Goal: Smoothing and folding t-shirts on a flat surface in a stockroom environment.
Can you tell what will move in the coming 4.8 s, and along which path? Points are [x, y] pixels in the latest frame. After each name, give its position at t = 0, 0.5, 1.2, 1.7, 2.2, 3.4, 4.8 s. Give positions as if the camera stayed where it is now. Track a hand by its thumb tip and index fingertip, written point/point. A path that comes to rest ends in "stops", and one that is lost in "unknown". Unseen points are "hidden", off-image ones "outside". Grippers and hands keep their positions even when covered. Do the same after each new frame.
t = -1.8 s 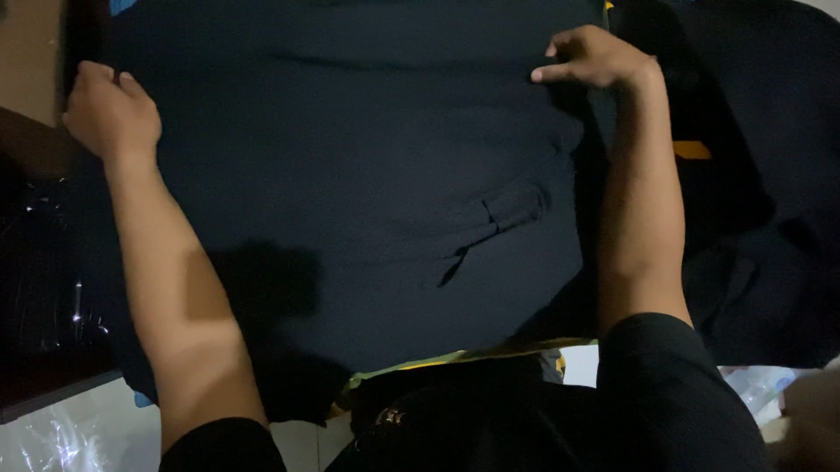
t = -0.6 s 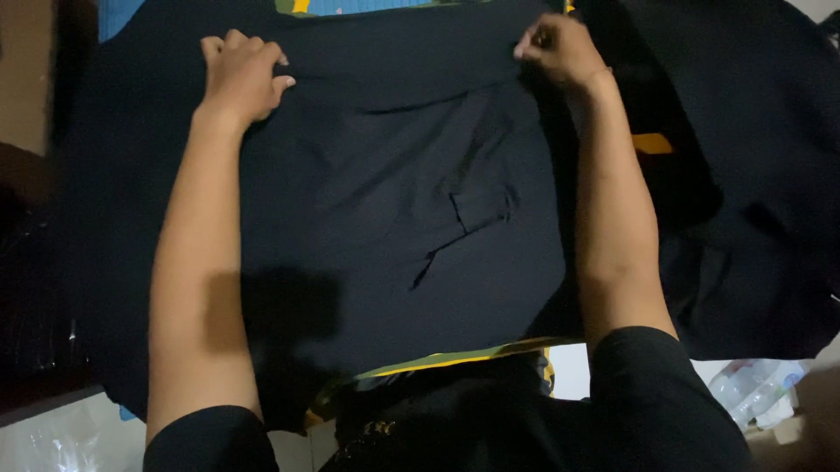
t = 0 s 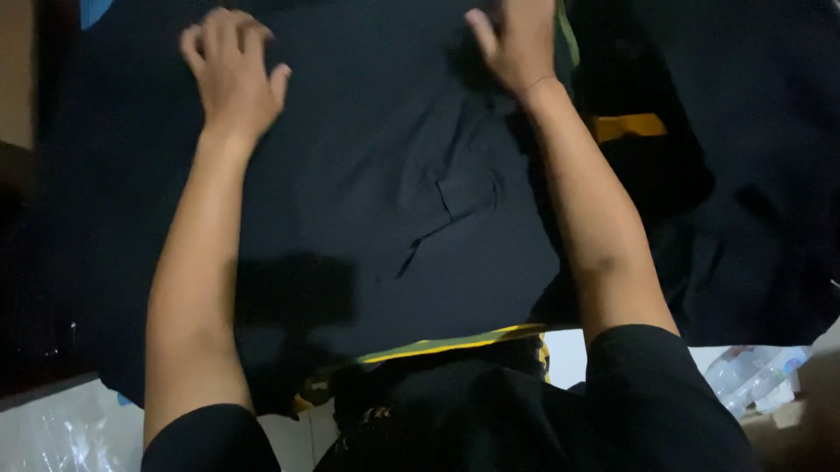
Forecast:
black t-shirt: [335, 170] [320, 203] [291, 261] [265, 303] [261, 297] [294, 240] [294, 240]
left hand: [282, 74]/[263, 43] [275, 324]/[234, 290] [200, 375]/[191, 373] [193, 348]/[176, 358] [114, 388]/[117, 390] [296, 139]/[285, 95] [252, 151]/[230, 110]
right hand: [468, 19]/[486, 7] [501, 227]/[500, 200] [538, 310]/[537, 296] [267, 393]/[255, 372] [210, 362]/[182, 360] [424, 63]/[439, 23] [395, 80]/[414, 35]

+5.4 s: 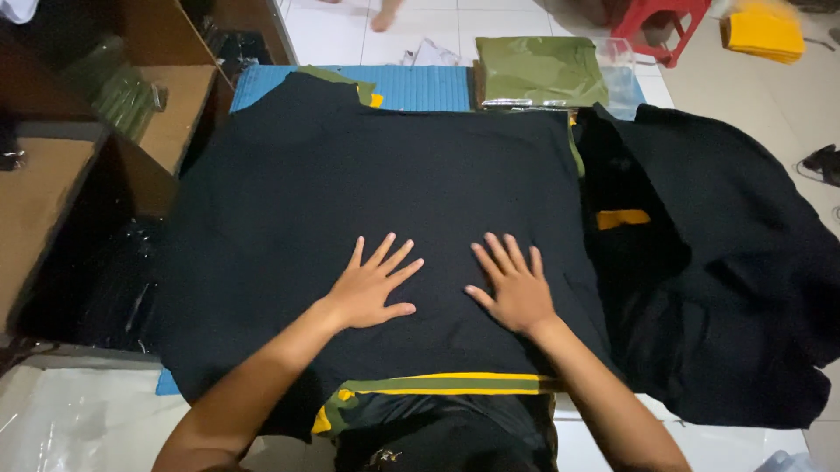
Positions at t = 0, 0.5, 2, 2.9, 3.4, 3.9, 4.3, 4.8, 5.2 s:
black t-shirt: [722, 256] [722, 256] [670, 237] [533, 198] [485, 210] [495, 198] [499, 185] [419, 181] [421, 183]
left hand: [414, 309]/[421, 263] [506, 269]/[521, 235] [565, 247]/[584, 227] [395, 130]/[404, 105] [395, 222]/[385, 210] [410, 210]/[403, 179] [475, 222]/[490, 207] [263, 142]/[259, 125] [320, 157]/[314, 153]
right hand: [468, 293]/[474, 250] [561, 320]/[564, 294] [675, 277]/[734, 242] [503, 283]/[501, 264] [538, 262]/[522, 204] [606, 195]/[605, 169] [596, 196]/[597, 176] [471, 255]/[470, 232] [523, 221]/[519, 182]

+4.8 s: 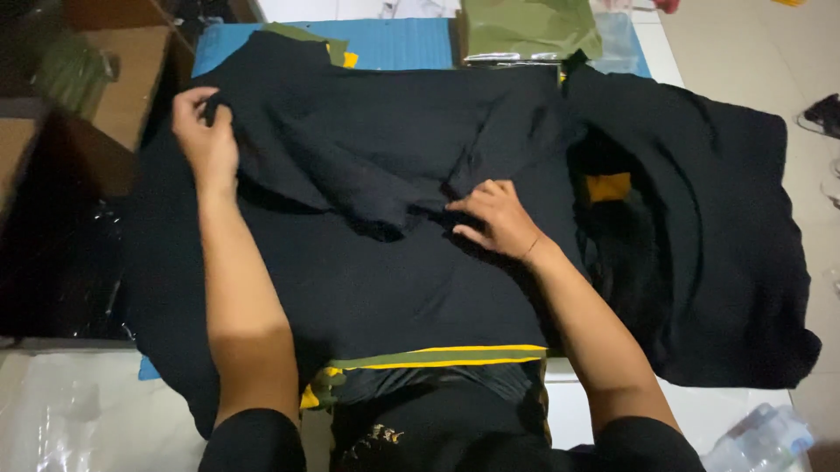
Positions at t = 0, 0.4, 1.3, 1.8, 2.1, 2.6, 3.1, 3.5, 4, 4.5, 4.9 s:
black t-shirt: [394, 151] [398, 152] [405, 178] [397, 200] [390, 205] [398, 200] [404, 199] [399, 199] [401, 204] [388, 204] [375, 210]
left hand: [224, 113]/[216, 94] [284, 128]/[277, 124] [327, 239]/[316, 228] [313, 189]/[267, 154] [267, 183]/[257, 178] [284, 178]/[260, 162] [325, 127]/[297, 108] [282, 97]/[273, 93] [303, 147]/[296, 123] [254, 109]/[205, 65] [224, 208]/[201, 212]
right hand: [454, 228]/[452, 204] [509, 189]/[505, 147] [492, 231]/[502, 230] [511, 202]/[519, 170] [530, 203]/[524, 195] [562, 271]/[561, 280] [523, 114]/[548, 107] [526, 99]/[539, 93] [547, 79]/[556, 81] [554, 76]/[562, 78] [421, 92]/[423, 88]

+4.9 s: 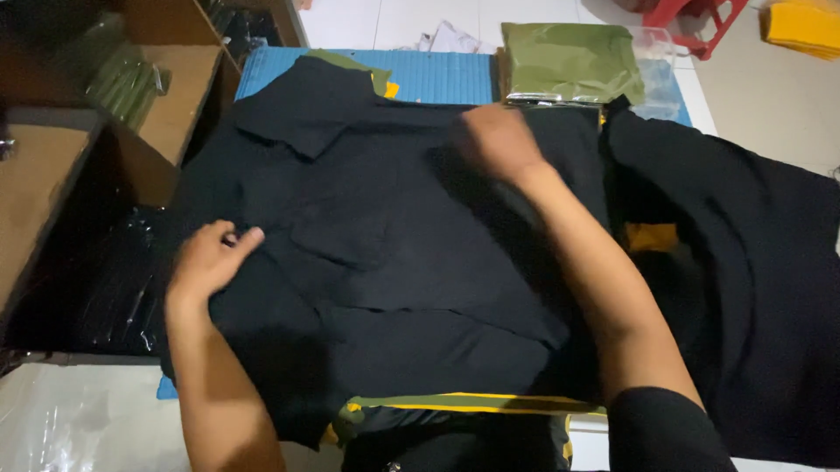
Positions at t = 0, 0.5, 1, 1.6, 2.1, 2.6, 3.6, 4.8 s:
black t-shirt: [407, 243] [416, 246] [414, 246] [387, 250] [375, 245] [371, 235] [390, 226] [392, 232]
left hand: [261, 234]/[236, 235] [245, 244]/[225, 225] [249, 251]/[237, 246] [187, 275]/[194, 275] [196, 278]/[197, 285] [169, 280]/[167, 287] [211, 151]/[208, 153] [215, 147]/[210, 151]
right hand: [466, 133]/[469, 130] [284, 193]/[241, 158] [324, 158]/[316, 139] [297, 150]/[300, 142] [273, 160]/[276, 151] unknown

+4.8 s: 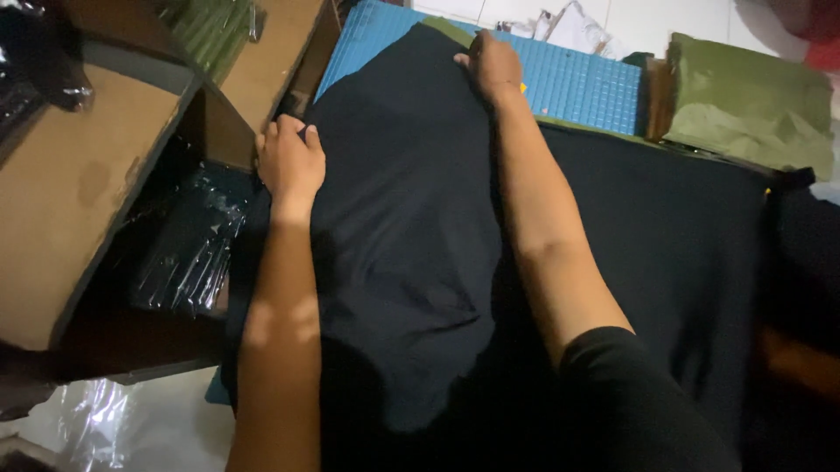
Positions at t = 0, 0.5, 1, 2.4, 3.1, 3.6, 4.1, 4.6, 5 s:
black t-shirt: [479, 262] [487, 286] [478, 287] [492, 269] [515, 295] [514, 335] [489, 335] [507, 357] [510, 318]
left hand: [309, 129]/[303, 132] [313, 131]/[306, 132] [310, 138]/[300, 137] [463, 346]/[459, 326] [486, 432]/[465, 383] [387, 412]/[402, 390] [381, 452]/[393, 446] [287, 368]/[271, 371] [343, 345]/[307, 349]
right hand: [463, 49]/[479, 43] [552, 150]/[567, 146] [713, 197]/[751, 210] [725, 182]/[751, 178] [688, 283]/[725, 267] outside outside [425, 441]/[386, 440] [470, 347]/[461, 331]

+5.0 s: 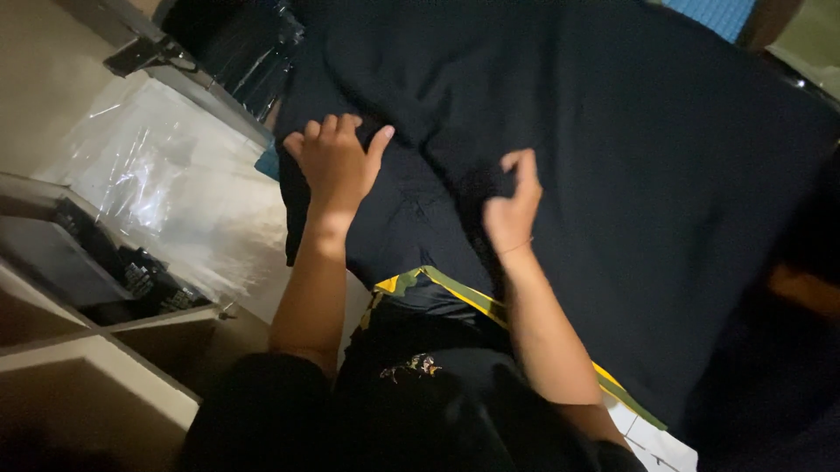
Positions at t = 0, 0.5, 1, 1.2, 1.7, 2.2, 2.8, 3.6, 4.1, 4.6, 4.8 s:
black t-shirt: [545, 170] [548, 173] [536, 174] [536, 163] [551, 165] [565, 152] [520, 139] [536, 136] stops
left hand: [390, 134]/[357, 127] [440, 138]/[427, 140] [296, 179]/[282, 186] [325, 169]/[298, 170] [390, 180]/[372, 145] [447, 219]/[455, 200] [539, 47]/outside [501, 28]/outside [514, 145]/[537, 101] [438, 93]/[422, 44] [524, 172]/[541, 124]
right hand: [497, 189]/[496, 165] [497, 168]/[482, 146] [386, 264]/[364, 229] [382, 269]/[364, 240] [472, 292]/[504, 228] [674, 288]/[714, 286] [824, 117]/[836, 129] [724, 95]/[774, 77] [623, 211]/[663, 172] [662, 303]/[708, 281] [660, 362]/[682, 334]

